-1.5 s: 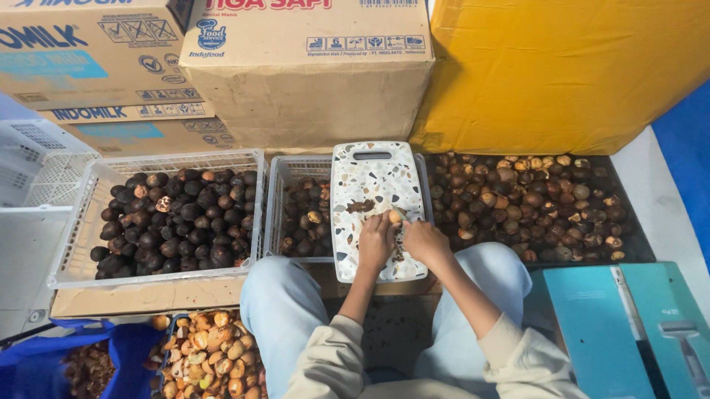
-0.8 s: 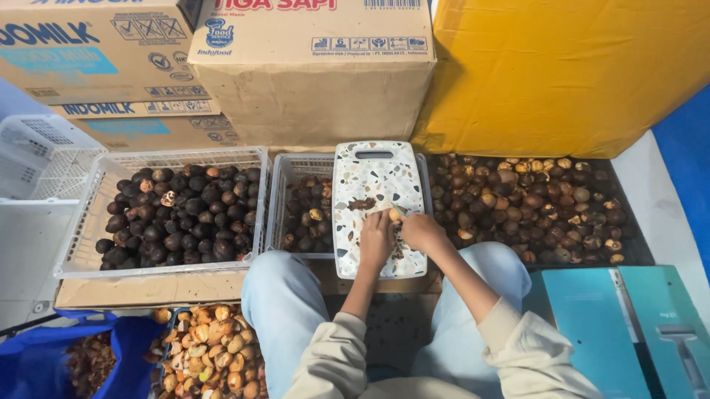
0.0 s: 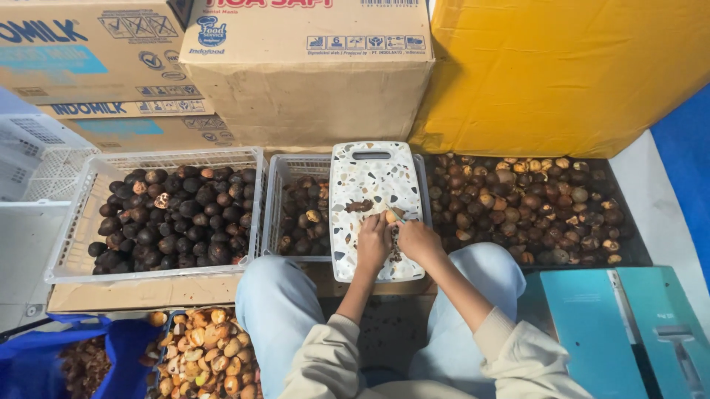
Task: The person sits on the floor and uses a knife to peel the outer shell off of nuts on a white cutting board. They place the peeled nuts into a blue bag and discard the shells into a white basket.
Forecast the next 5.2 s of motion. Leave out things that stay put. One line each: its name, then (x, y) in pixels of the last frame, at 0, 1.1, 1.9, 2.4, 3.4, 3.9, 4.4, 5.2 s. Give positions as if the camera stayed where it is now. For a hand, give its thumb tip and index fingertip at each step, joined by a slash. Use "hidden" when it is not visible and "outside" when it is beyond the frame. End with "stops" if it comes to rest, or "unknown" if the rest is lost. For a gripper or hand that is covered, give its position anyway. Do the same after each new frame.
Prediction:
small teal paring knife: (397, 218) (409, 228) (397, 212) (400, 213) (413, 223) (412, 220) (409, 218) (403, 219)
left hand: (394, 223)/(385, 211) (398, 229)/(394, 222) (389, 219)/(384, 212) (394, 221)/(386, 209) (408, 228)/(399, 213) (402, 223)/(400, 210) (399, 221)/(395, 209) (391, 222)/(392, 218)
right hand: (395, 221)/(408, 235) (410, 230)/(416, 246) (392, 216)/(404, 223) (399, 210)/(397, 224) (412, 228)/(420, 241) (414, 223)/(415, 243) (408, 219)/(415, 234) (400, 221)/(413, 230)

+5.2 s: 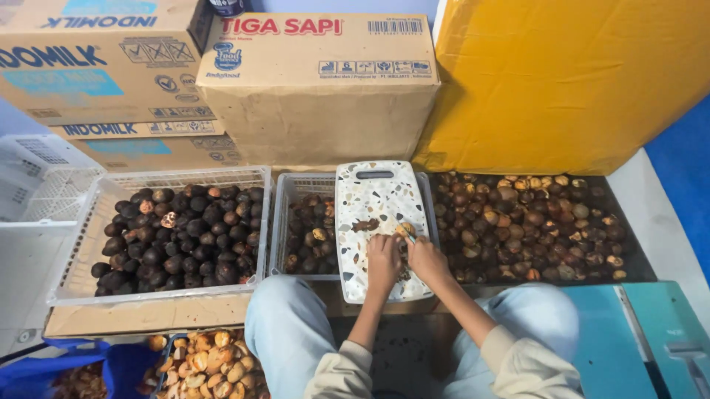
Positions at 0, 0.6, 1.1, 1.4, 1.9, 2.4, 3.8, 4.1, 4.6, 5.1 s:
small teal paring knife: (409, 237) (408, 233) (411, 230) (404, 226) (410, 232) (410, 240) (471, 227) (454, 221) (423, 222) (417, 224)
pale peeled nut: (404, 231) (401, 225) (404, 222) (398, 225) (401, 229) (402, 232) (389, 229) (343, 236) (186, 333) (197, 351)
left hand: (399, 240)/(400, 236) (399, 236)/(395, 227) (403, 235)/(398, 224) (401, 232)/(391, 222) (405, 236)/(394, 232) (402, 239)/(393, 236) (393, 233)/(383, 217) (352, 237)/(344, 228) (196, 331)/(183, 329) (204, 348)/(198, 340)
right hand: (407, 239)/(419, 248) (404, 234)/(416, 241) (408, 224)/(411, 247) (398, 224)/(405, 242) (410, 229)/(413, 251) (406, 244)/(413, 255) (460, 239)/(459, 247) (445, 235)/(446, 242) (412, 233)/(418, 239) (406, 236)/(415, 243)

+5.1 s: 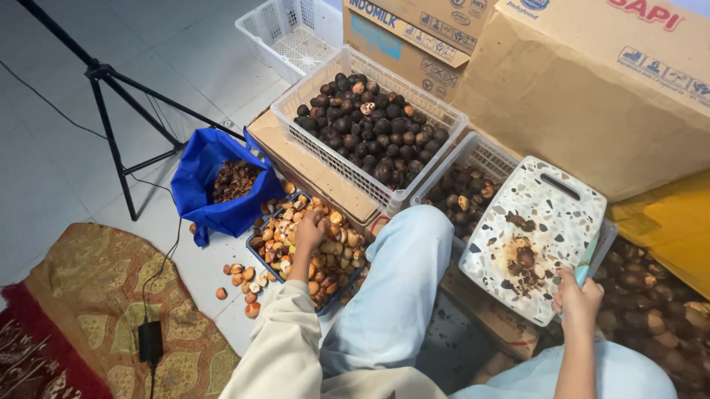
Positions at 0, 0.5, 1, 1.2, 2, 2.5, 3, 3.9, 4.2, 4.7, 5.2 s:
small teal paring knife: (584, 267) (601, 275) (699, 377) outside outside outside outside (593, 244) (617, 248) (588, 244) (589, 243)
brown-skinned nut: hidden hidden hidden hidden hidden outside outside (590, 232) (575, 228) (574, 224) (594, 224)
left hand: (324, 219)/(323, 211) (317, 207)/(315, 210) (447, 179)/(453, 156) (545, 255)/(544, 241) (577, 359)/(577, 359) (574, 356)/(574, 360) (579, 376)/(585, 379) (584, 245)/(587, 212) (568, 239)/(571, 211) (568, 229)/(575, 208) (583, 231)/(595, 207)
right hand: (559, 268)/(564, 281) (580, 275)/(578, 284) (672, 369)/(654, 377) outside outside outside outside (608, 263)/(602, 237) (613, 256)/(616, 230) (578, 252)/(598, 224) (591, 257)/(612, 230)

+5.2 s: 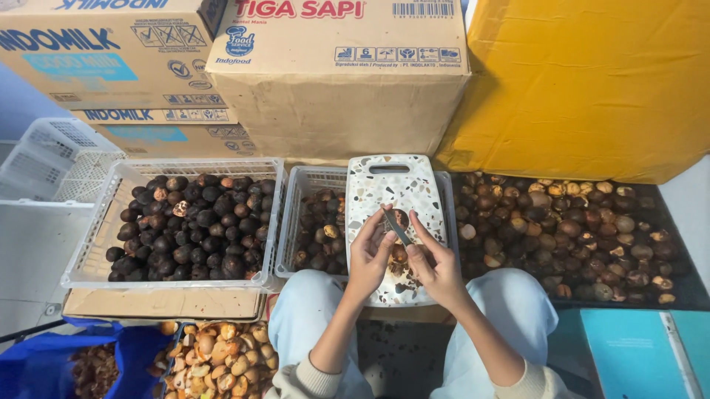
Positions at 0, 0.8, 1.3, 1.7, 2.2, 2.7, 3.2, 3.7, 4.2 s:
small teal paring knife: (404, 237) (407, 233) (412, 230) (407, 231) (423, 246) (407, 217) (407, 229) (422, 236) (406, 223)
right hand: (412, 249)/(412, 215) (414, 248)/(410, 219) (420, 243)/(412, 212) (413, 246)/(409, 215) (422, 233)/(410, 209) (414, 239)/(407, 215) (416, 242)/(413, 208) (427, 225)/(402, 230) (413, 242)/(411, 214)

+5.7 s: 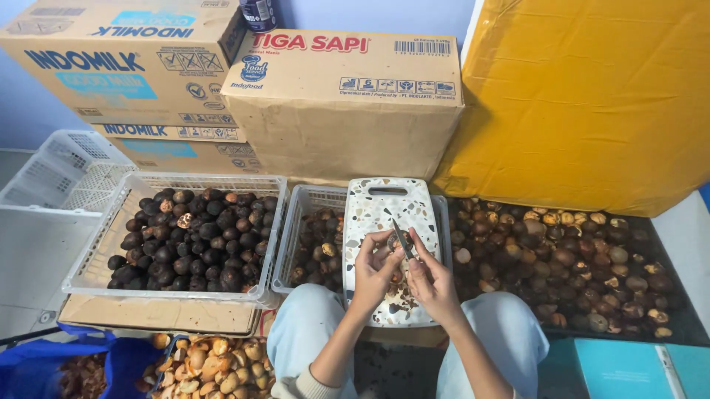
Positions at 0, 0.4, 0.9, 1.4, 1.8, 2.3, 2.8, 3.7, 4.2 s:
small teal paring knife: (405, 244) (409, 239) (407, 247) (412, 237) (416, 261) (421, 261) (406, 249) (406, 238) (413, 258)
right hand: (412, 263)/(410, 233) (418, 258)/(409, 240) (416, 264)/(414, 236) (419, 258)/(414, 241) (419, 265)/(414, 238) (426, 252)/(407, 258) (416, 260)/(413, 235) (413, 255)/(403, 250) (417, 255)/(403, 244)

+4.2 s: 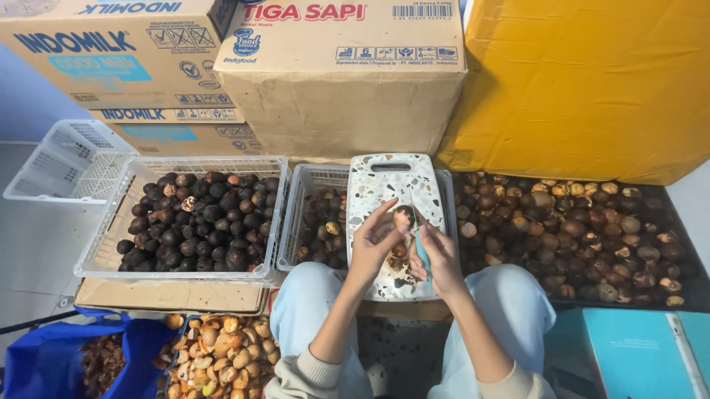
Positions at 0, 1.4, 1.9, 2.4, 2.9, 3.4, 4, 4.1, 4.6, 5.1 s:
small teal paring knife: (418, 235) (425, 235) (417, 224) (424, 228) (417, 223) (412, 228) (417, 215) (426, 221) (416, 227) (414, 223)
left hand: (409, 229)/(397, 199) (396, 220)/(397, 202) (397, 219)/(398, 204) (394, 216)/(395, 204) (399, 219)/(399, 199) (395, 226)/(400, 207) (402, 228)/(404, 205) (404, 225)/(408, 201) (399, 224)/(401, 204) (409, 230)/(406, 208)
right hand: (423, 232)/(409, 221) (430, 233)/(410, 233) (423, 229)/(404, 228) (412, 238)/(415, 213) (416, 241)/(416, 215) (418, 245)/(423, 209) (422, 236)/(421, 213) (432, 230)/(419, 216) (422, 244)/(420, 214) (421, 240)/(424, 214)

